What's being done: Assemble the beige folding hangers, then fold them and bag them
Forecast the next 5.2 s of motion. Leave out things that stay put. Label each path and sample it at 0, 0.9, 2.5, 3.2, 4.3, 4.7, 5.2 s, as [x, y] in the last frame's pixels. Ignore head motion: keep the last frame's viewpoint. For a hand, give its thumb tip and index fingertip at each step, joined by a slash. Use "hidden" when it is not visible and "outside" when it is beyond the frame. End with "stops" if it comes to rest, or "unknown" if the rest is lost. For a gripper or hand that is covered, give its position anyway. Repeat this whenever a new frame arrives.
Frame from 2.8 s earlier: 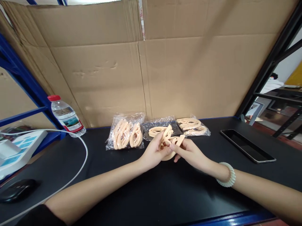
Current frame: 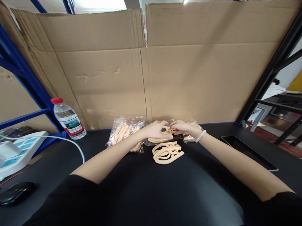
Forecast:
beige folding hanger: [165, 130] [182, 127] [158, 134] stops
beige folding hanger: [159, 138] [159, 138] [159, 138] [158, 144] [184, 130] [190, 135] [168, 147]
beige folding hanger: [168, 156] [174, 163] [170, 187] stops
clear plastic bag: [161, 136] [163, 139] [163, 139] [163, 139] [169, 140] [169, 140] [164, 142]
left hand: [170, 137]/[170, 125] [171, 171]/[179, 151] [144, 162]/[157, 158] [147, 162]/[158, 161] [166, 141]/[170, 142] [172, 140]/[174, 145] [174, 139]/[177, 142]
right hand: [170, 129]/[169, 128] [191, 123]/[190, 121] [171, 134]/[167, 132] [168, 152]/[168, 149] [194, 130]/[187, 127] [199, 135]/[194, 131] [178, 147]/[173, 144]

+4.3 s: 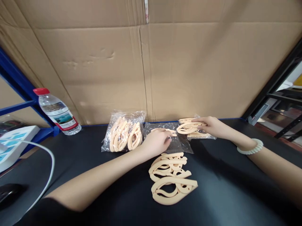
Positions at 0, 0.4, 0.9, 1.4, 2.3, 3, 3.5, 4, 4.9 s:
beige folding hanger: [190, 128] [197, 134] [171, 148] [160, 148] hidden [150, 146] stops
beige folding hanger: [173, 190] [173, 190] [173, 190] [173, 190] [180, 196] [204, 146] [194, 138] [161, 132] [159, 133]
beige folding hanger: [168, 171] [168, 171] [168, 171] [168, 171] [168, 171] [168, 171] [168, 171] [168, 171] [168, 180]
clear plastic bag: [171, 137] [170, 137] [165, 139] [165, 140] [168, 141] [167, 140] [166, 139] [166, 137] [169, 139]
left hand: [168, 139]/[172, 140] [175, 138]/[177, 143] [177, 137]/[180, 140] [156, 124]/[160, 121] [166, 150]/[173, 148] [176, 152]/[176, 154] [175, 149]/[174, 151] [173, 144]/[174, 149] [163, 130]/[167, 131]
right hand: [198, 127]/[190, 123] [205, 133]/[198, 128] [182, 146]/[176, 142] [172, 148]/[171, 142] [192, 187]/[185, 185] [216, 142]/[207, 135] [205, 138]/[203, 133] [174, 131]/[167, 128] [184, 190]/[172, 168]

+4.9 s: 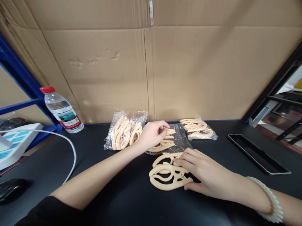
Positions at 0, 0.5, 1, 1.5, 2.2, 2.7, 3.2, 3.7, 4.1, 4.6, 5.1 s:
beige folding hanger: [166, 131] [166, 131] [166, 131] [166, 131] [166, 131] [166, 131] [166, 131] [168, 142] [189, 171] [179, 176] hidden
beige folding hanger: [170, 177] [166, 180] [176, 178] [195, 135] [157, 141] [151, 144] [151, 144] [157, 150] [163, 170] [162, 179] [159, 192]
beige folding hanger: [167, 160] [167, 160] [167, 160] [167, 160] [167, 160] [167, 160] [174, 170] [227, 184] [213, 184] [216, 179] [164, 176]
clear plastic bag: [170, 138] [169, 138] [168, 137] [166, 138] [164, 138] [166, 137] [167, 138] [168, 146] [175, 171] [175, 172] [168, 178]
left hand: [165, 129]/[169, 130] [170, 140]/[176, 139] [171, 140]/[176, 138] [170, 148]/[175, 149] [174, 148]/[177, 148] [175, 148]/[176, 148] [177, 148]/[176, 151] [180, 159]/[180, 162] [182, 195]/[190, 197] [193, 198]/[203, 195] [205, 209]/[216, 200]
right hand: [185, 188]/[173, 167] [181, 183]/[178, 178] [187, 167]/[187, 170] [202, 134]/[205, 133] [176, 143]/[168, 139] [189, 162]/[179, 163] [188, 171]/[185, 172] [238, 174]/[234, 173] [216, 172]/[209, 163] [223, 170]/[217, 161] [181, 168]/[182, 169]

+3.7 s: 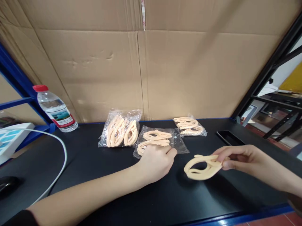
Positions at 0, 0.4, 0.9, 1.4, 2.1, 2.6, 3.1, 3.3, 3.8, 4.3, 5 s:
beige folding hanger: [157, 135] [170, 155] [161, 159] hidden hidden hidden hidden hidden hidden hidden hidden
beige folding hanger: [150, 146] [154, 164] [153, 171] [150, 182] hidden hidden hidden hidden hidden hidden hidden
beige folding hanger: [203, 167] [192, 168] [194, 162] [153, 165] hidden hidden hidden hidden hidden hidden hidden
clear plastic bag: [160, 143] [169, 167] [167, 169] [156, 177] [158, 183] [164, 186] [161, 163] [157, 146] [162, 167] [161, 170] [119, 126]
left hand: [170, 154]/[171, 156] [170, 184]/[178, 186] [180, 186]/[189, 183] [190, 195]/[200, 186] outside/[164, 197] [148, 150]/[146, 149] [142, 134]/[142, 133] [134, 131]/[135, 131] [136, 140]/[142, 134] [138, 144]/[142, 147] [107, 110]/[109, 110]
right hand: [220, 163]/[217, 164] [202, 163]/[197, 156] [207, 160]/[203, 153] [172, 161]/[173, 163] [189, 158]/[190, 163] [177, 149]/[183, 156] [182, 137]/[185, 137] [185, 134]/[190, 136] [189, 135]/[183, 132] [194, 137]/[190, 146] [136, 113]/[136, 110]

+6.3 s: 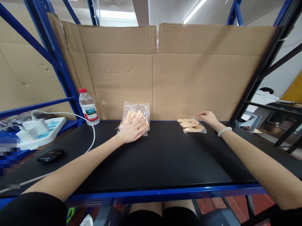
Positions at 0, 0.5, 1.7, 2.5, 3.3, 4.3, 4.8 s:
clear plastic bag: [136, 117] [139, 124] stops
clear bag of beige hangers: [192, 126] [184, 128] [171, 146] [172, 147] [172, 148] [176, 139] [169, 128]
beige folding hanger: hidden hidden [165, 137] [166, 138] [167, 139] [172, 131] [168, 123]
left hand: [143, 132]/[150, 127] [155, 145]/[161, 140] [163, 160]/[168, 149] [162, 161]/[170, 148] [162, 161]/[171, 150] [168, 148]/[172, 141] [162, 137]/[165, 137]
right hand: [199, 116]/[197, 116] [183, 124]/[184, 121] [194, 130]/[186, 134] [181, 146]/[178, 145] [186, 137]/[186, 131] [179, 135]/[176, 133] [174, 115]/[174, 115]

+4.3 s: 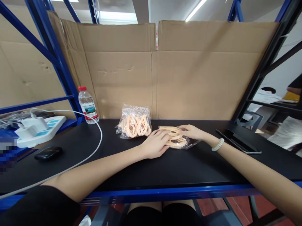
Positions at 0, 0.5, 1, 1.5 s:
clear bag of beige hangers: [176, 137] [168, 126] [165, 126] [165, 126]
beige folding hanger: [172, 130] [168, 122] [179, 119] [183, 117]
left hand: [168, 146]/[171, 140] [162, 135]/[165, 136] [178, 147]/[176, 139] [180, 140]/[176, 135]
right hand: [179, 133]/[175, 131] [174, 114]/[174, 114] [183, 119]/[182, 116] [185, 118]/[187, 118]

